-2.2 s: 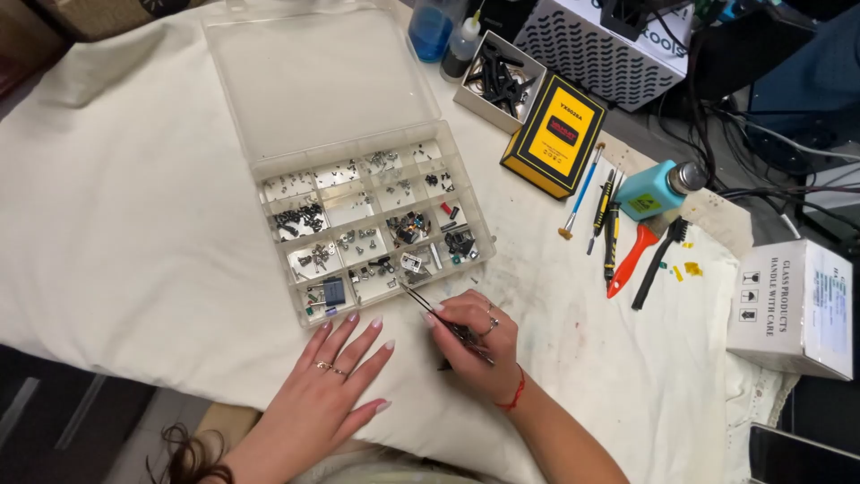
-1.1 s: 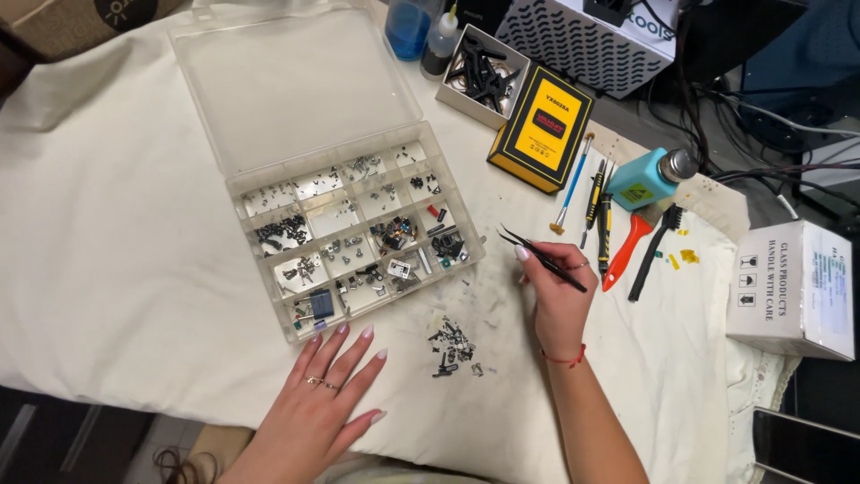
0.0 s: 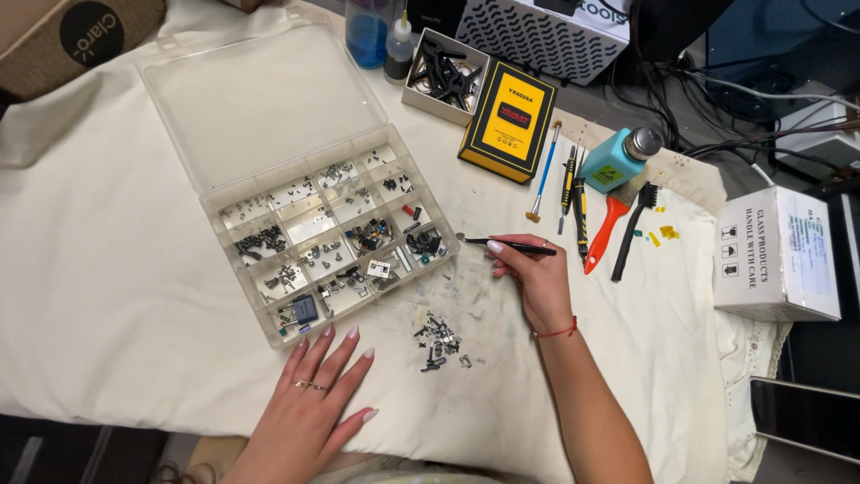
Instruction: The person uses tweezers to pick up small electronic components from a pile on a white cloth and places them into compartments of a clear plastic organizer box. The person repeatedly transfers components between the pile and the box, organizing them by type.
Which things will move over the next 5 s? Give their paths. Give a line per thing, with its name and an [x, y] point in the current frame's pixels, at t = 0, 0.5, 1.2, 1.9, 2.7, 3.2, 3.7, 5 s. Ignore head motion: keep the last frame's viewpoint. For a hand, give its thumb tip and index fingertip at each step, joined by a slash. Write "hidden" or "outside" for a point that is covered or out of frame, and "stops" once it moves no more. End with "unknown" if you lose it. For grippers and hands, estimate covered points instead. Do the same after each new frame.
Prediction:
black curved tweezers: [511, 245] [479, 317] [369, 294] [368, 288] [365, 291] [432, 283] [494, 343] [501, 359]
right hand: [492, 247]/[491, 239] [469, 303]/[474, 299] [351, 300]/[354, 297] [346, 298]/[350, 293] [342, 304]/[348, 298] [405, 290]/[408, 279] [472, 345]/[478, 334] [486, 362]/[488, 357]

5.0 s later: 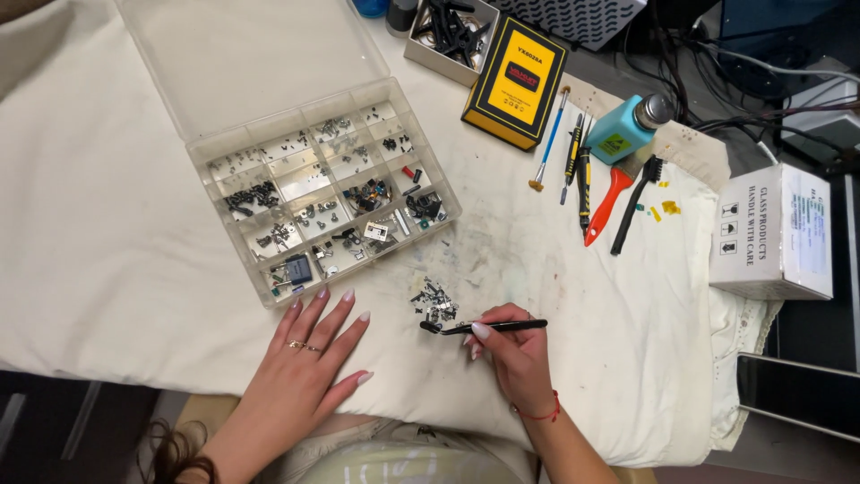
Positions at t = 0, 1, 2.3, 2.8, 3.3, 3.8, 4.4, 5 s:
black curved tweezers: [493, 327] [382, 241] [530, 311] [493, 369] [511, 347] [512, 335] [517, 304] [369, 219]
small black oval component: [430, 327] [336, 252] stops
small silver metal bracket: hidden hidden [461, 327] [461, 327] [461, 327] [463, 328] [455, 304] [300, 228]
right hand: [478, 329]/[481, 325] [352, 242]/[358, 250] [514, 312]/[518, 306] [477, 368]/[488, 358] [492, 344]/[495, 340] [493, 330]/[494, 333] [496, 304]/[499, 303] [339, 227]/[339, 220]

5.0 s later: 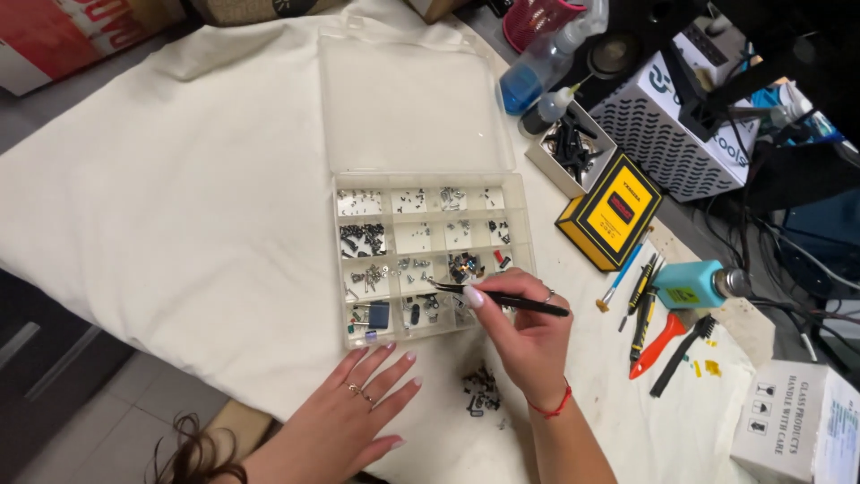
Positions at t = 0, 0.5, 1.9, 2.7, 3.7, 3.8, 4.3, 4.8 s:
black curved tweezers: [503, 298] [410, 278] [565, 410] [553, 436] [540, 469] [536, 469] [547, 470] [607, 356]
left hand: [403, 445]/[419, 387] [395, 443]/[413, 388] [416, 435]/[434, 377] stops
right hand: [471, 296]/[474, 289] [385, 279]/[389, 279] [546, 405]/[551, 402] [535, 437]/[545, 430] [525, 453]/[530, 455] [523, 452]/[528, 452] [532, 453]/[534, 457] [580, 340]/[587, 345]

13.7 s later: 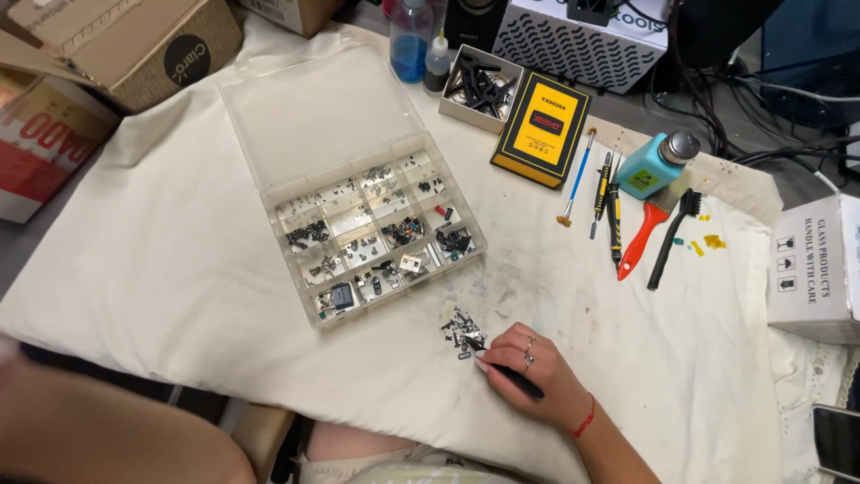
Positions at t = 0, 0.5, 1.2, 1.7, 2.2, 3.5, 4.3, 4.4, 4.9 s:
black curved tweezers: [509, 374] [500, 376] [487, 376] [488, 328] [358, 218] [421, 240] [514, 365] [509, 363] [477, 346]
right hand: [483, 365]/[482, 361] [473, 373]/[475, 364] [464, 370]/[469, 364] [465, 329]/[471, 323] [335, 223]/[340, 219] [402, 252]/[403, 231] [501, 374]/[506, 357] [493, 368]/[497, 353] [480, 355]/[474, 346]

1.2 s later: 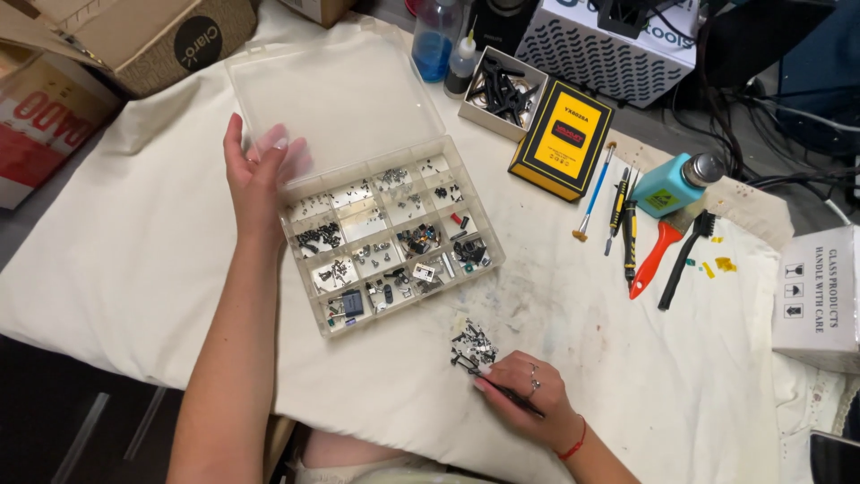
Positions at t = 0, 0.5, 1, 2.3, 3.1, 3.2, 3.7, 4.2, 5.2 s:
black curved tweezers: [503, 390] [505, 341] [378, 220] [444, 249] [525, 377] [522, 376] [491, 358] [487, 356] [479, 323]
right hand: [478, 383]/[484, 377] [480, 340]/[488, 334] [354, 224]/[359, 220] [424, 260]/[426, 238] [512, 386]/[516, 368] [505, 381]/[509, 365] [495, 368]/[488, 358] [497, 358]/[488, 351] [496, 321]/[487, 320]

